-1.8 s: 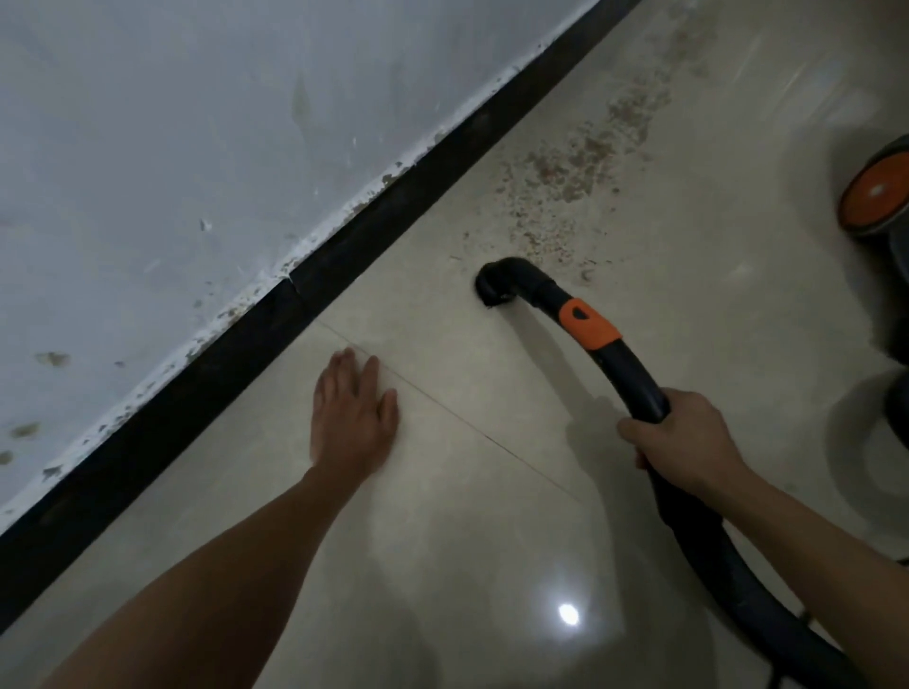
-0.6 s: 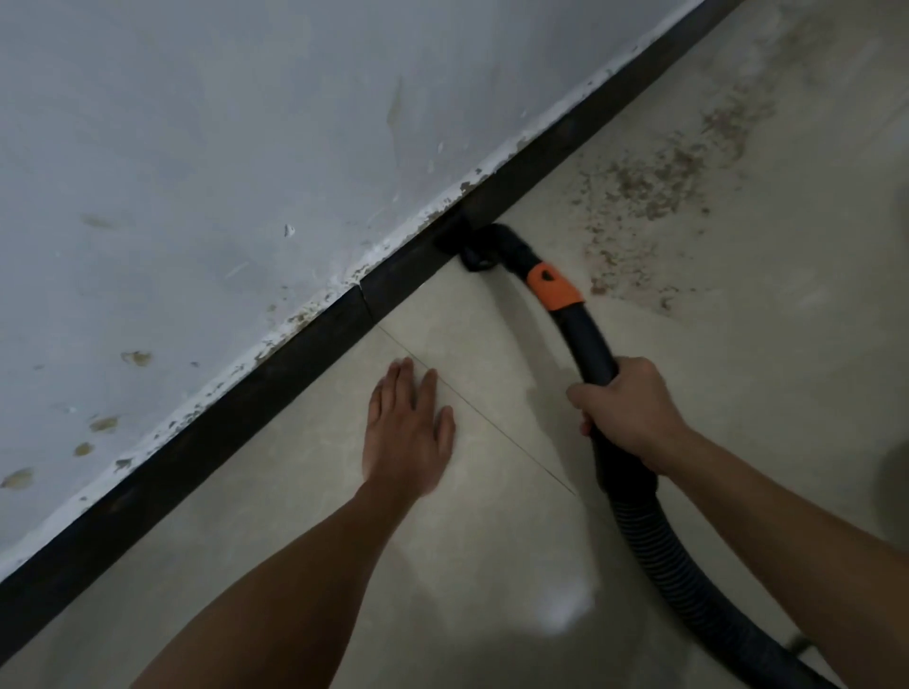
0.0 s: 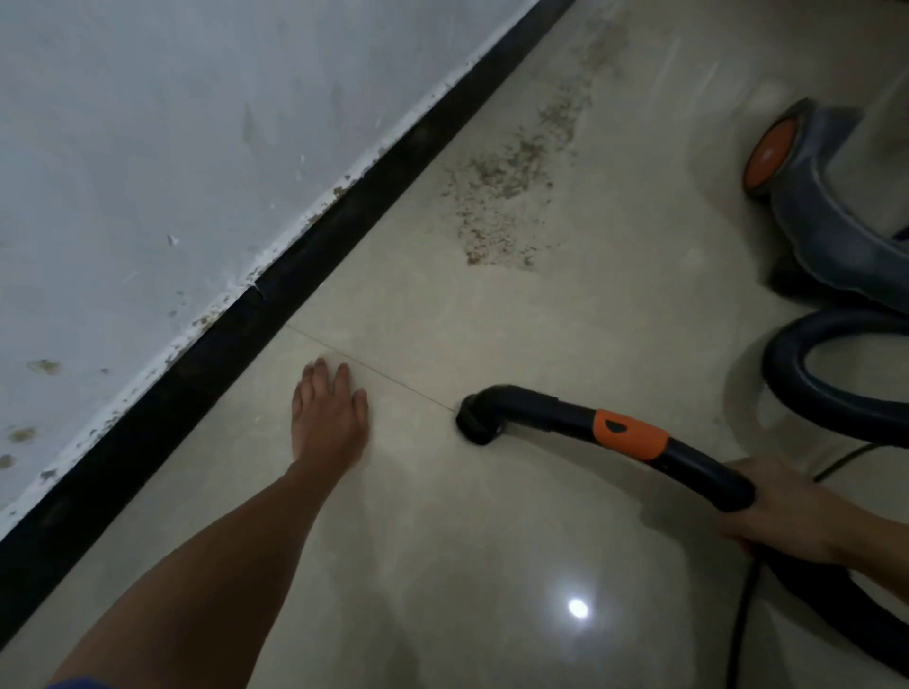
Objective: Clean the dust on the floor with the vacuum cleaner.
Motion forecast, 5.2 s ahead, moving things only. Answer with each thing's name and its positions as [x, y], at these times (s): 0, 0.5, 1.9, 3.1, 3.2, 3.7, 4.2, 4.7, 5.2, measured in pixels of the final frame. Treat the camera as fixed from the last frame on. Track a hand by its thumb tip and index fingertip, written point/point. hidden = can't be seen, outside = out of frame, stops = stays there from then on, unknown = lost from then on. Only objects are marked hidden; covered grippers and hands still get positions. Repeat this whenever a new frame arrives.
black vacuum hose wand with orange collar: [629, 435] [398, 400] [467, 219] [485, 247] [514, 287] [668, 299] [635, 268] [556, 307] [550, 272]
left hand: [357, 393]/[338, 368] [268, 448]/[251, 428] [306, 407]/[270, 389] [393, 298]/[368, 286] stops
right hand: [723, 532]/[737, 528] [469, 478]/[477, 462] [481, 297]/[495, 291] [513, 325]/[527, 310] [541, 354]/[558, 351] [672, 392]/[678, 387] [646, 351]/[654, 340] [587, 374]/[596, 362] [571, 338]/[581, 326]

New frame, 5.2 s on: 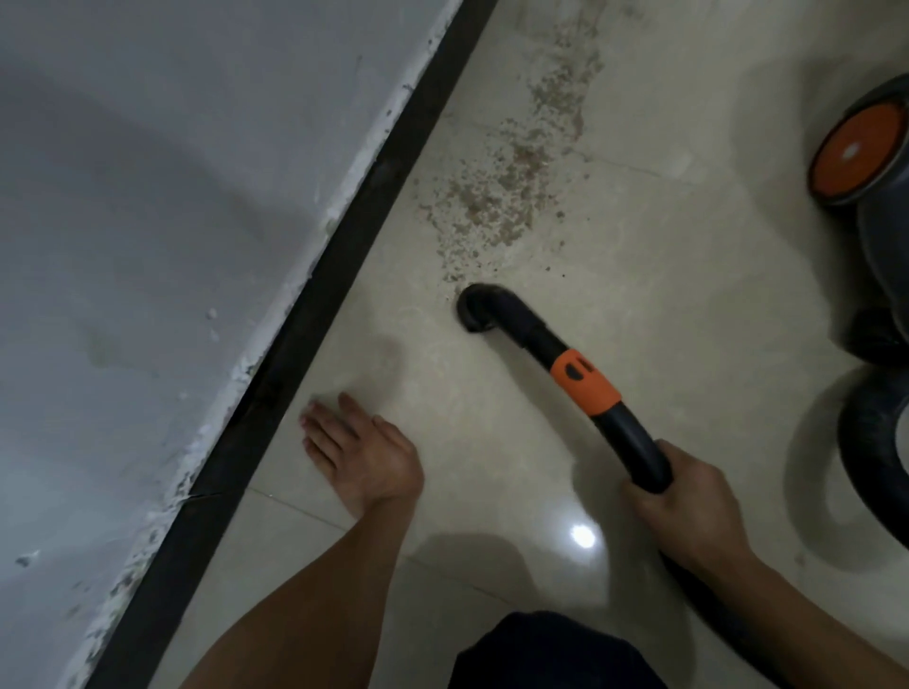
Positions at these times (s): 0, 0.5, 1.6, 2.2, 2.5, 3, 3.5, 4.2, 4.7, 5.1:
black vacuum hose wand with orange collar: [585, 384] [536, 336] [503, 295] [660, 325] [699, 323] [614, 287] [604, 226] [530, 176] [647, 319] [635, 269]
left hand: [373, 422]/[339, 405] [375, 422]/[339, 402] [379, 424]/[344, 402] [391, 409]/[367, 378] [423, 328]/[400, 303] [427, 314]/[398, 293] [432, 314]/[397, 292] [437, 314]/[411, 304] [436, 323]/[412, 305] [446, 273]/[425, 246]
right hand: [623, 488]/[638, 480] [575, 440]/[586, 425] [550, 395]/[557, 377] [676, 441]/[692, 438] [716, 433]/[733, 435] [655, 386]/[669, 378] [631, 319]/[647, 311] [552, 273]/[565, 263] [697, 427]/[698, 409] [663, 374]/[676, 367]

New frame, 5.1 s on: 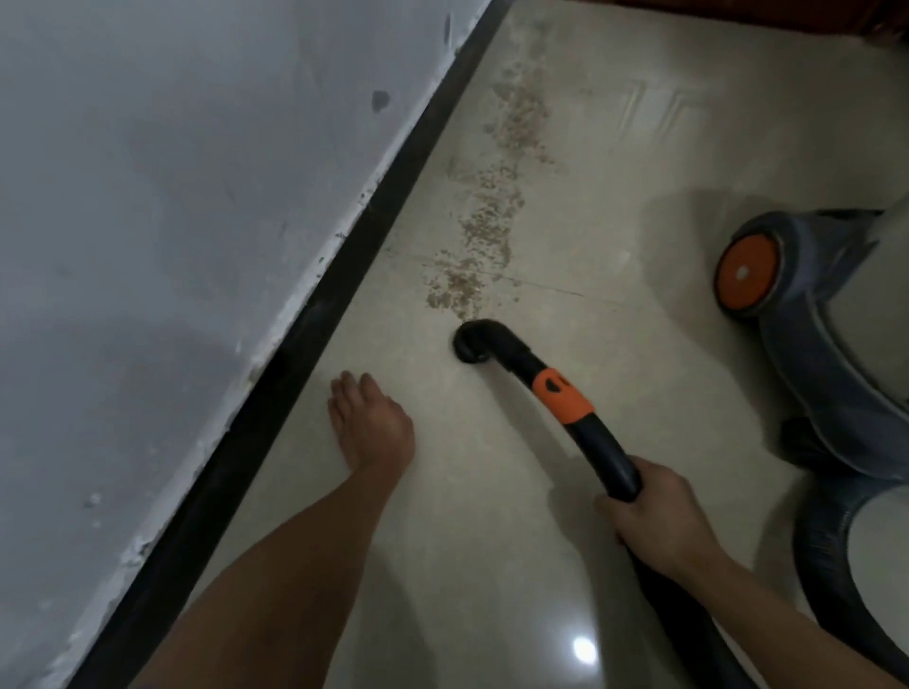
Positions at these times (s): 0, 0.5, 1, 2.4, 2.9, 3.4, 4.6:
black vacuum hose wand with orange collar: [562, 396] [548, 387] [554, 358] [469, 239] [478, 333] [624, 298] [570, 290]
left hand: [382, 404]/[361, 377] [384, 406]/[361, 380] [385, 408]/[361, 383] [386, 412]/[364, 385] [386, 409]/[367, 385] [401, 386]/[393, 356] [415, 303]/[396, 293]
right hand: [603, 508]/[614, 500] [587, 495]/[601, 486] [588, 461]/[597, 451] [488, 316]/[497, 310] [528, 420]/[533, 410] [628, 392]/[639, 389] [584, 368]/[593, 352]

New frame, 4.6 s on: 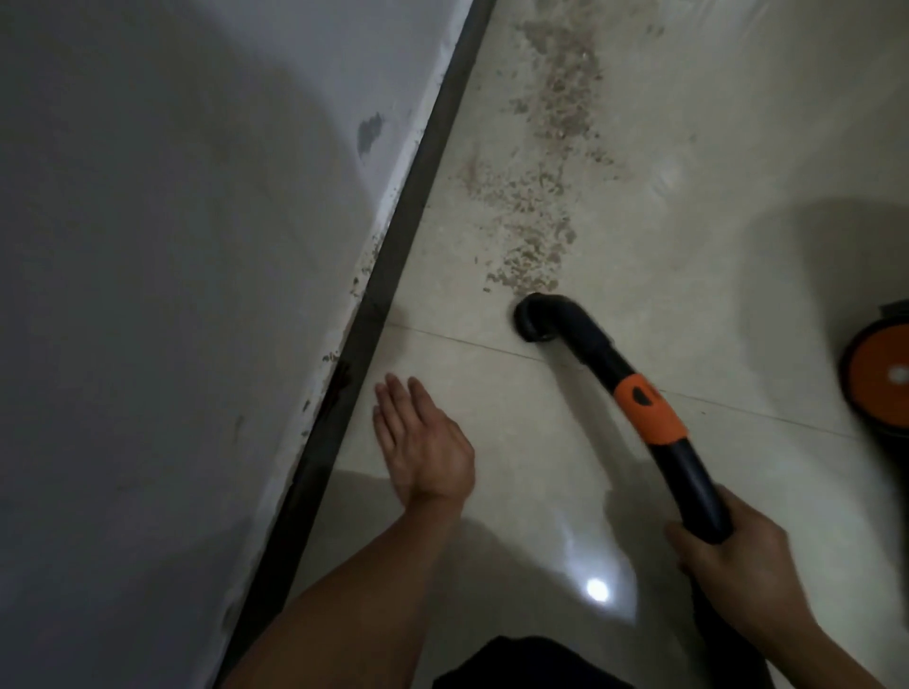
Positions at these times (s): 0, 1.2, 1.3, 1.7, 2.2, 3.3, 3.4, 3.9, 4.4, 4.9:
black vacuum hose wand with orange collar: [649, 411] [563, 321] [561, 289] [522, 341] [646, 284] [591, 208] [570, 206] [527, 177] [553, 241] [817, 374]
right hand: [672, 539]/[688, 526] [587, 434]/[601, 422] [584, 399]/[598, 389] [569, 449]/[579, 435] [649, 397]/[665, 395] [596, 311]/[608, 304] [578, 310]/[591, 302] [543, 276]/[555, 271] [575, 345]/[586, 339] [842, 496]/[858, 488]

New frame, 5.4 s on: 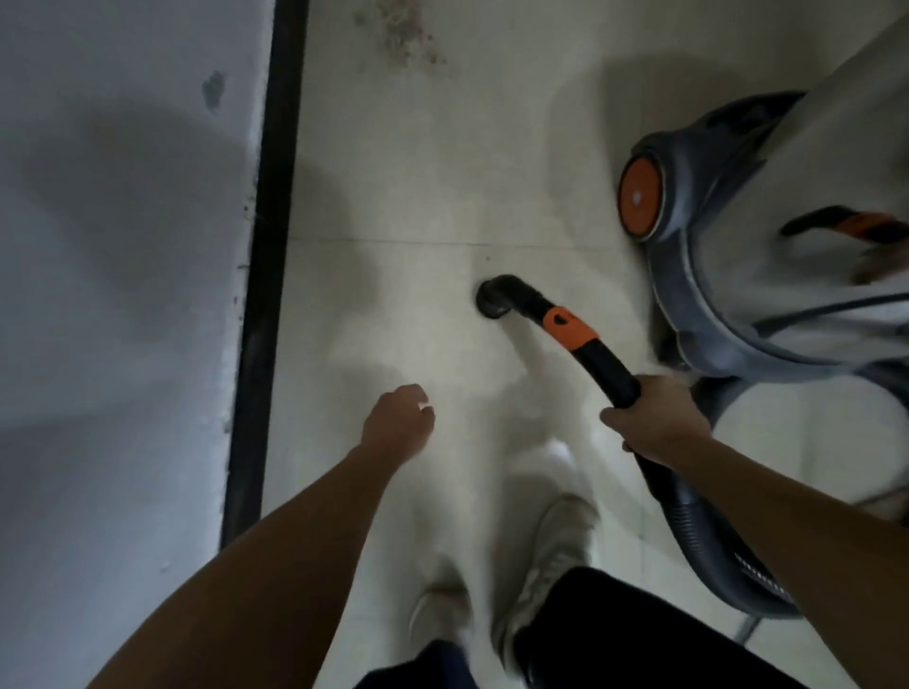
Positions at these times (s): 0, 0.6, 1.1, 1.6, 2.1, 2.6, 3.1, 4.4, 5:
black vacuum hose wand with orange collar: [570, 328] [748, 276] hidden outside outside outside outside [567, 207] [523, 257]
grey and orange vacuum canister: [788, 227] [788, 227] outside outside outside outside outside hidden hidden
left hand: [423, 406]/[423, 400] [678, 113]/[680, 218] unknown
right hand: [605, 416]/[618, 409] outside unknown

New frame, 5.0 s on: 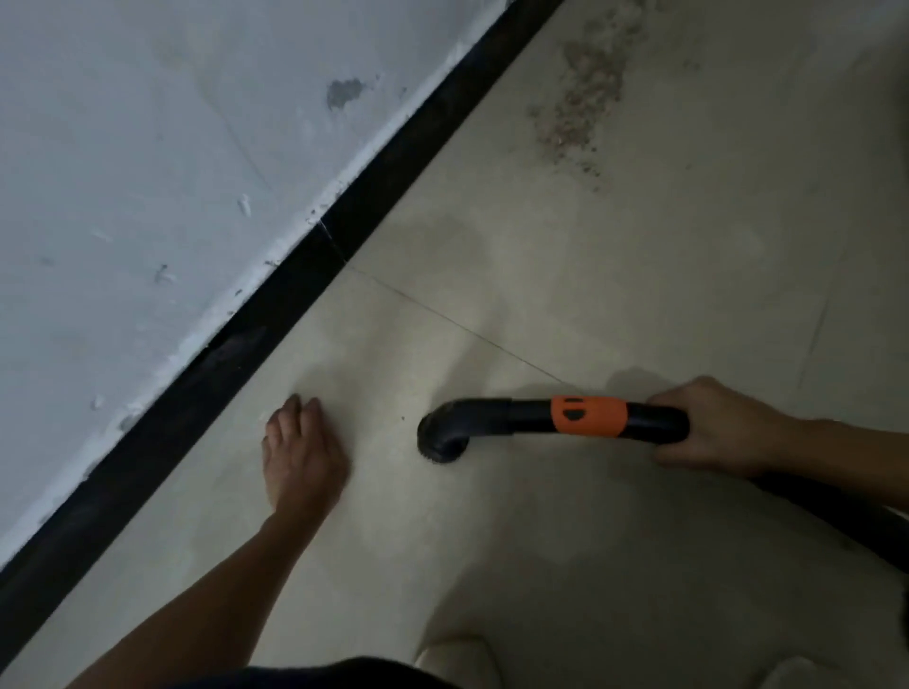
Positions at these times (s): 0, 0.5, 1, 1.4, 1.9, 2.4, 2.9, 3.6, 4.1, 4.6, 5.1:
black vacuum hose wand with orange collar: [588, 416] [549, 441] [752, 251] [701, 199] [654, 170] [615, 159] [558, 108] [846, 197] [696, 142] [644, 153] [632, 110]
left hand: [323, 421]/[312, 406] [328, 432]/[319, 407] [467, 325]/[456, 309] [490, 218]/[468, 208] [491, 216]/[464, 204] [493, 215]/[462, 204] [493, 213]/[465, 199] [500, 198]/[479, 171] [501, 193]/[479, 178] [505, 183]/[480, 170] [507, 180]/[480, 164]
right hand: [657, 456]/[661, 447] [621, 480]/[629, 470] [762, 322]/[785, 333] [707, 271]/[719, 276] [665, 232]/[679, 220] [644, 209]/[657, 195] [568, 172]/[581, 161] [844, 280]/[856, 265] [697, 212]/[707, 200] [657, 216]/[668, 203] [637, 172]/[651, 165]

